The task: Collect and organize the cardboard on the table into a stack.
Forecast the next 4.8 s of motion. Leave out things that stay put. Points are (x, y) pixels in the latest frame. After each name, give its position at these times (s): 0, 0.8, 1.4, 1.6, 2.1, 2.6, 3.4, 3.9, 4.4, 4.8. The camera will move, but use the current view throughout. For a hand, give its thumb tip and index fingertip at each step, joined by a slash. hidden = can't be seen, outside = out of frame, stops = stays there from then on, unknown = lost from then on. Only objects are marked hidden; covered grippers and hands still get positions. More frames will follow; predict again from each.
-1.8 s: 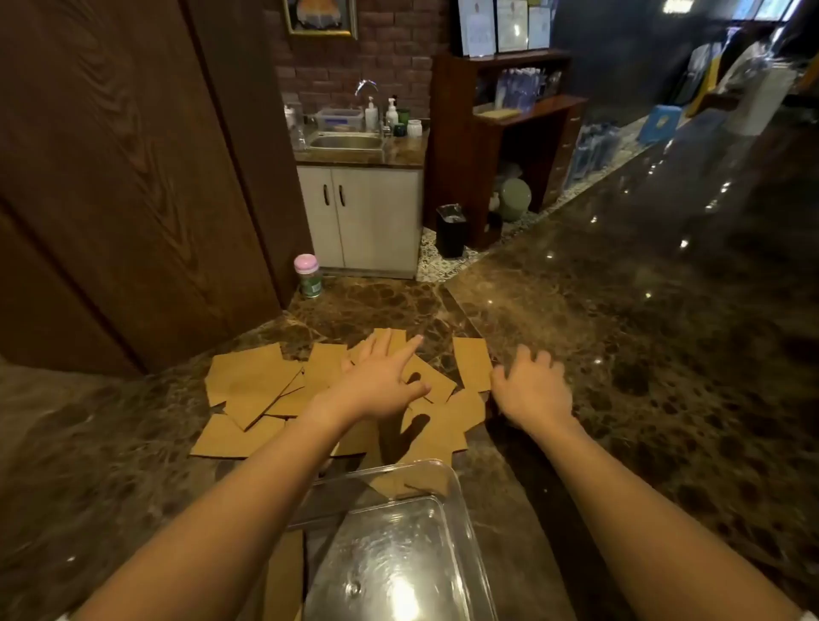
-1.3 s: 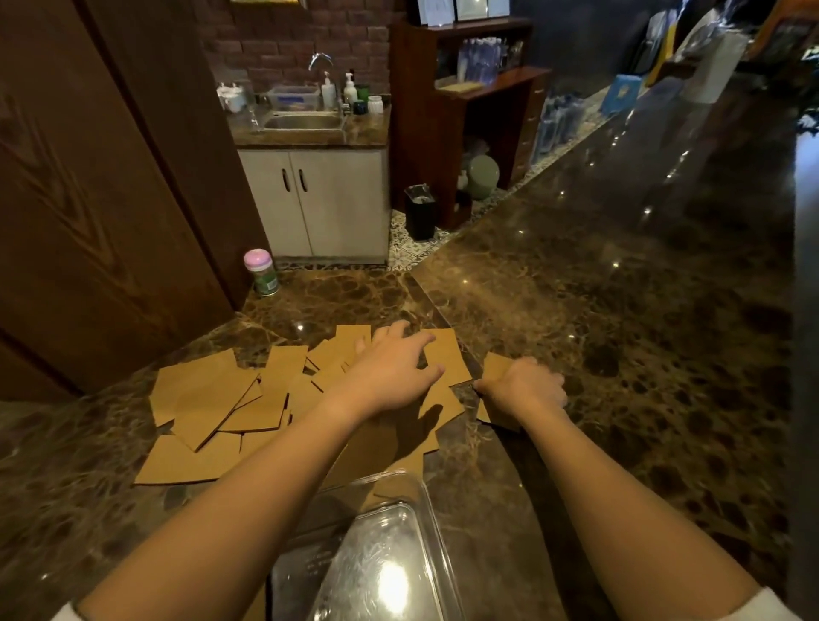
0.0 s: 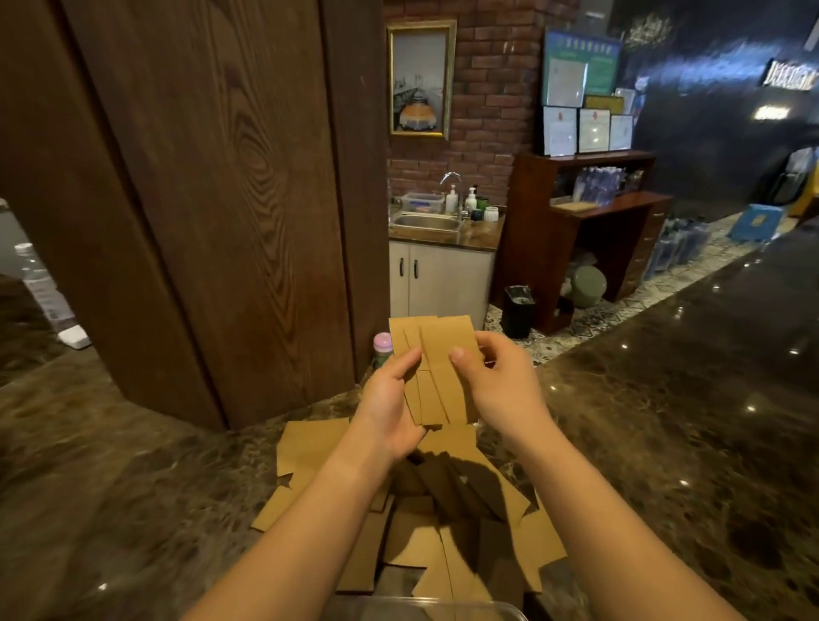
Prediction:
stack of cardboard sleeves: (433, 369) (422, 372) (429, 368) (426, 365) (412, 375) (410, 371) (411, 359) (434, 398) (430, 391) (422, 405)
left hand: (417, 344)/(445, 337) (398, 318)/(443, 334) (412, 335)/(429, 315) (416, 335)/(438, 320) (369, 331)/(425, 329) (385, 329)/(415, 317) (387, 315)/(412, 298) (451, 374)/(456, 341) (406, 343)/(427, 343) (429, 352)/(414, 329)
right hand: (454, 342)/(458, 335) (466, 335)/(461, 335) (454, 326)/(432, 332) (423, 345)/(422, 355) (400, 442)/(415, 334) (402, 424)/(410, 366) (426, 354)/(435, 358) (424, 444)/(422, 313) (450, 360)/(453, 343) (461, 351)/(448, 358)

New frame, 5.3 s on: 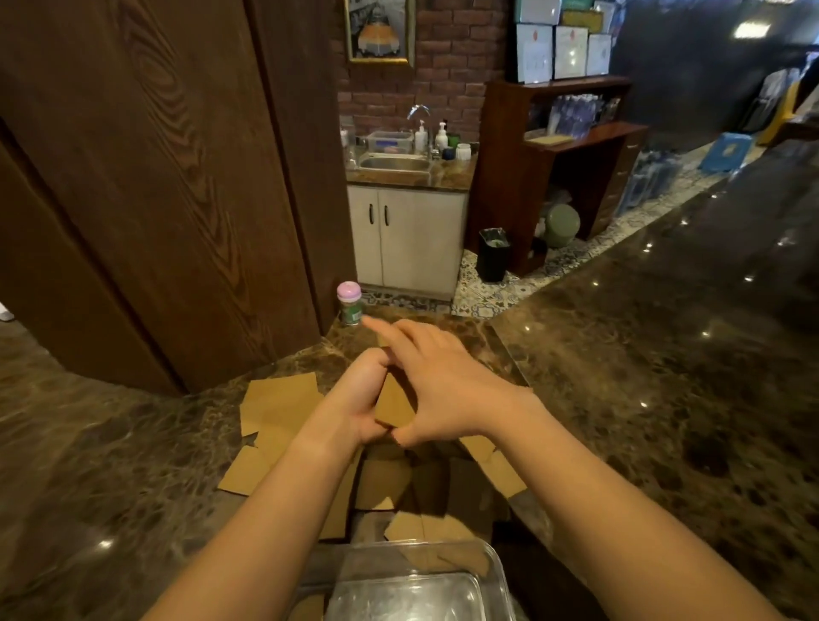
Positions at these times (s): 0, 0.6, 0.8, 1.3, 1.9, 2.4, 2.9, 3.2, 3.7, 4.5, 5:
stack of cardboard sleeves: (395, 397) (409, 382) (420, 390) (396, 382) (381, 398) (374, 409) (366, 393) (369, 392) (375, 388) (367, 410) (365, 420)
brown cardboard sleeve: hidden (516, 407) (531, 380) (389, 356) hidden hidden hidden hidden hidden hidden hidden
brown cardboard sleeve: hidden hidden hidden hidden (451, 390) (378, 406) hidden hidden hidden hidden hidden
brown cardboard sleeve: hidden hidden hidden hidden hidden hidden (445, 424) (451, 404) (418, 378) hidden hidden
brown cardboard sleeve: hidden hidden hidden hidden hidden hidden hidden hidden hidden (444, 490) (456, 474)
left hand: (406, 356)/(424, 353) (411, 350)/(414, 335) (418, 358)/(421, 346) (409, 340)/(401, 323) (375, 350)/(387, 354) (379, 347)/(401, 364) (362, 341)/(378, 347) (371, 345)/(389, 351) (381, 340)/(402, 346) (362, 351)/(378, 359) (362, 359)/(386, 380)
right hand: (390, 435)/(365, 313) (498, 418)/(540, 412) (521, 380)/(529, 381) (411, 371)/(394, 350) (436, 415)/(461, 380) (395, 423)/(340, 392) (430, 450)/(460, 416) (436, 423)/(461, 405) (423, 363)/(411, 363) (433, 471)/(455, 418) (461, 454)/(467, 416)

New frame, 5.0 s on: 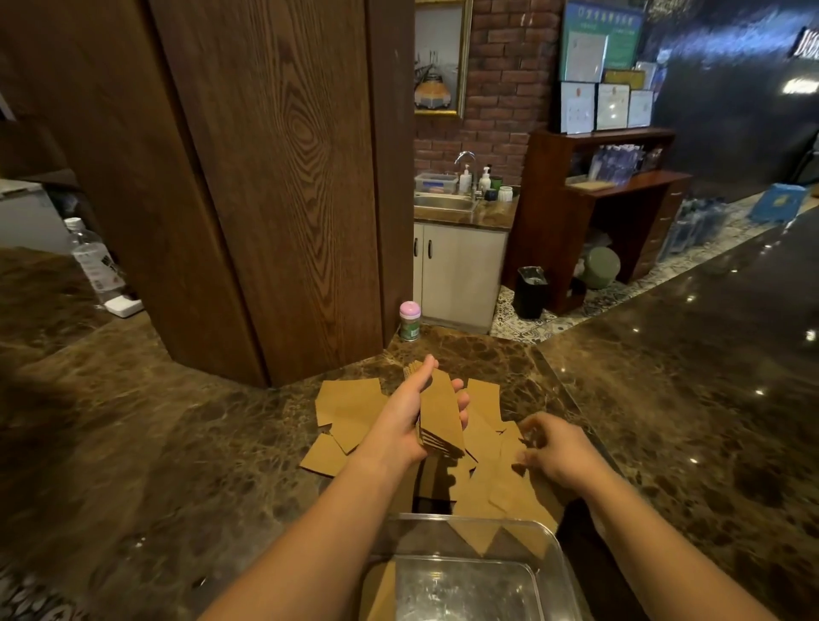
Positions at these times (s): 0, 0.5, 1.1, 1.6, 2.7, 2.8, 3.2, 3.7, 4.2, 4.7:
stack of cardboard sleeves: (439, 410) (458, 414) (469, 429) (445, 396) (460, 394) (459, 395) (418, 388) (420, 391) (430, 388) (436, 394)
brown cardboard sleeve: (511, 474) (507, 433) (472, 427) hidden hidden hidden hidden hidden hidden hidden
brown cardboard sleeve: hidden hidden hidden (515, 452) (469, 389) (463, 391) hidden hidden hidden hidden
brown cardboard sleeve: hidden hidden hidden hidden hidden hidden (468, 426) (478, 452) (469, 370) (468, 382)
left hand: (437, 359)/(459, 376) (458, 357)/(473, 366) (482, 372)/(495, 375) (437, 346)/(449, 355) (462, 346)/(484, 357) (464, 350)/(486, 359) (411, 339)/(426, 348) (408, 340)/(427, 352) (432, 347)/(444, 348) (435, 347)/(445, 356)
right hand: (515, 457)/(520, 424) (504, 369)/(510, 354) (468, 346)/(470, 341) (495, 462)/(533, 409) (457, 338)/(459, 344) (452, 343)/(455, 347) (457, 429)/(482, 404) (484, 435)/(490, 429) (483, 365)/(486, 361) (463, 362)/(462, 351)

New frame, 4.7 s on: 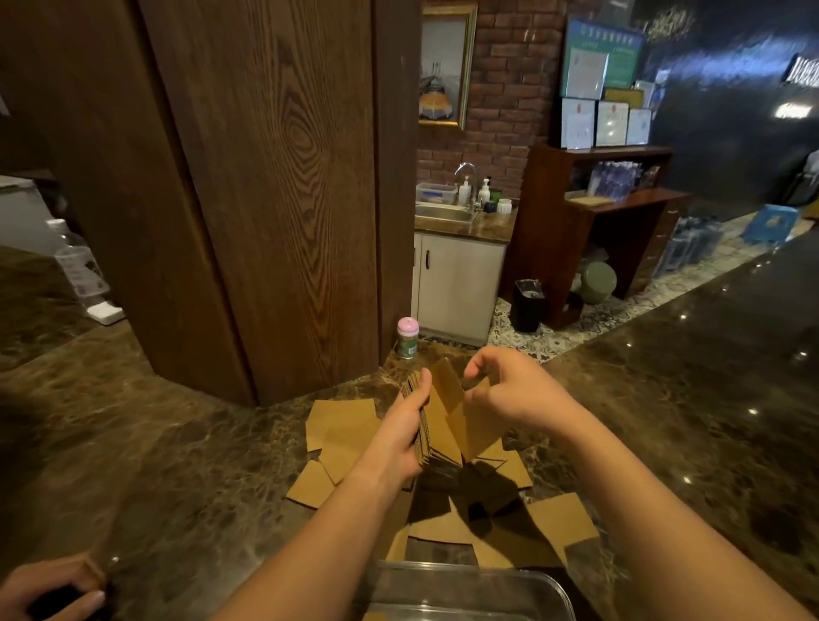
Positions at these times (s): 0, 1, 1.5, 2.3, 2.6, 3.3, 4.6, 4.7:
stack of cardboard sleeves: (435, 423) (435, 428) (459, 427) (455, 432) (418, 412) (403, 416) (437, 457) (426, 471)
brown cardboard sleeve: (471, 412) (499, 392) (471, 415) hidden hidden hidden hidden hidden
left hand: (436, 372)/(445, 380) (419, 377)/(447, 388) (444, 371)/(478, 377) (474, 382)/(496, 388) (418, 372)/(421, 365) (397, 373)/(403, 367) (460, 417)/(477, 418) (450, 427)/(468, 430)
right hand: (465, 390)/(465, 379) (518, 374)/(513, 368) (473, 402)/(471, 392) (451, 480)/(446, 345) (447, 406)/(460, 392) (465, 477)/(456, 474) (435, 531)/(426, 370) (425, 545)/(415, 382)

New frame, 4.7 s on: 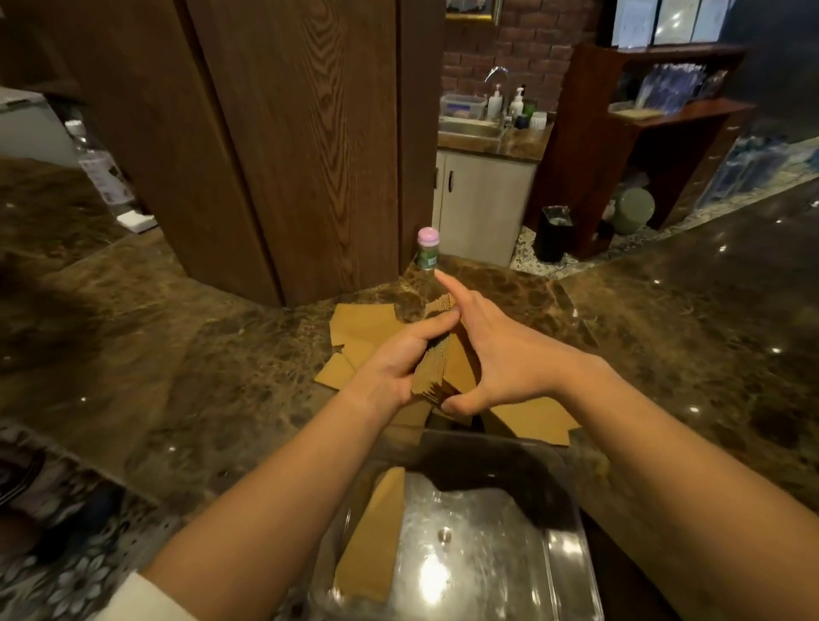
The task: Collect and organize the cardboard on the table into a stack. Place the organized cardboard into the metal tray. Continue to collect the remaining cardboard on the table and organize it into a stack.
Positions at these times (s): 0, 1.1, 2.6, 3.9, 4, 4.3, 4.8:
stack of cardboard sleeves: (443, 361) (389, 501) (375, 496) stops
brown cardboard sleeve: hidden hidden hidden (493, 419) (498, 414) (521, 349) (458, 336)
left hand: (468, 310)/(485, 316) (310, 435)/(310, 425) (455, 315)/(466, 321) (452, 275)/(477, 284) (445, 271)/(477, 284) (450, 272)/(467, 282) (472, 312)/(479, 297)
right hand: (439, 408)/(435, 264) (366, 604)/(334, 449) (515, 438)/(513, 403) (490, 448)/(503, 401) (501, 436)/(511, 404) (530, 332)/(523, 332) (472, 303)/(485, 297)

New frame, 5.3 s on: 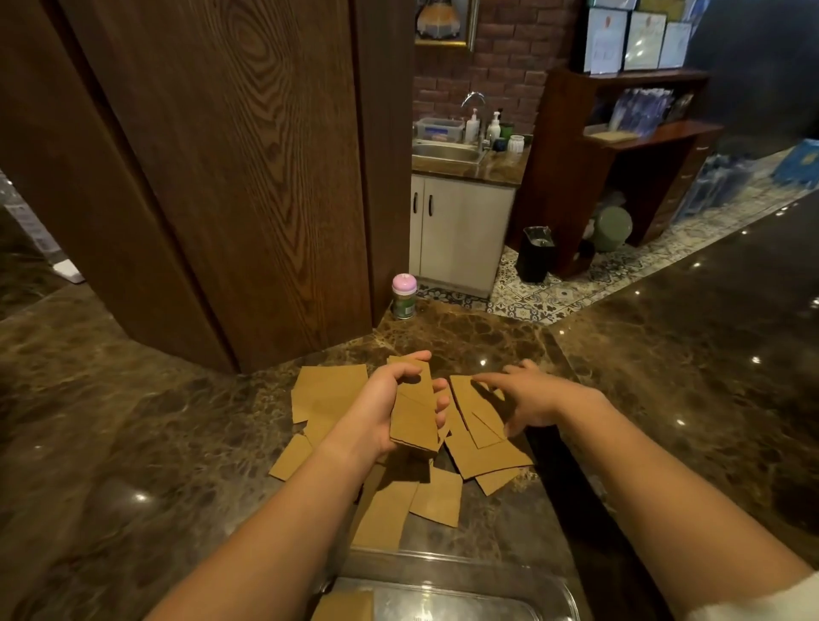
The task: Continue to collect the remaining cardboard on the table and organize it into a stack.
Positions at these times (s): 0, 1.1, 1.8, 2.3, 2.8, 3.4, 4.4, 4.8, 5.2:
stack of cardboard sleeves: (413, 407) (405, 400) (411, 397) (422, 396) (402, 400) (422, 398) (428, 410) (407, 402) (392, 399)
brown cardboard sleeve: (481, 410) (478, 383) (456, 360) (424, 392) hidden hidden hidden hidden hidden
brown cardboard sleeve: hidden (481, 455) (481, 455) (481, 455) (479, 456) (423, 390) hidden hidden hidden
brown cardboard sleeve: hidden hidden hidden hidden hidden (476, 463) (480, 402) (409, 398) hidden
left hand: (422, 375)/(433, 358) (407, 378)/(404, 354) (387, 335)/(408, 344) (421, 375)/(419, 338) (398, 349)/(405, 353) (410, 335)/(435, 346) (419, 349)/(431, 356) (413, 364)/(412, 351) (393, 351)/(412, 368)
right hand: (508, 433)/(475, 374) (462, 367)/(494, 369) (467, 370)/(462, 370) (441, 375)/(458, 384) (468, 485)/(475, 432) (426, 379)/(431, 384) (468, 393)/(471, 367) (469, 369)/(463, 356) (468, 421)/(484, 419)

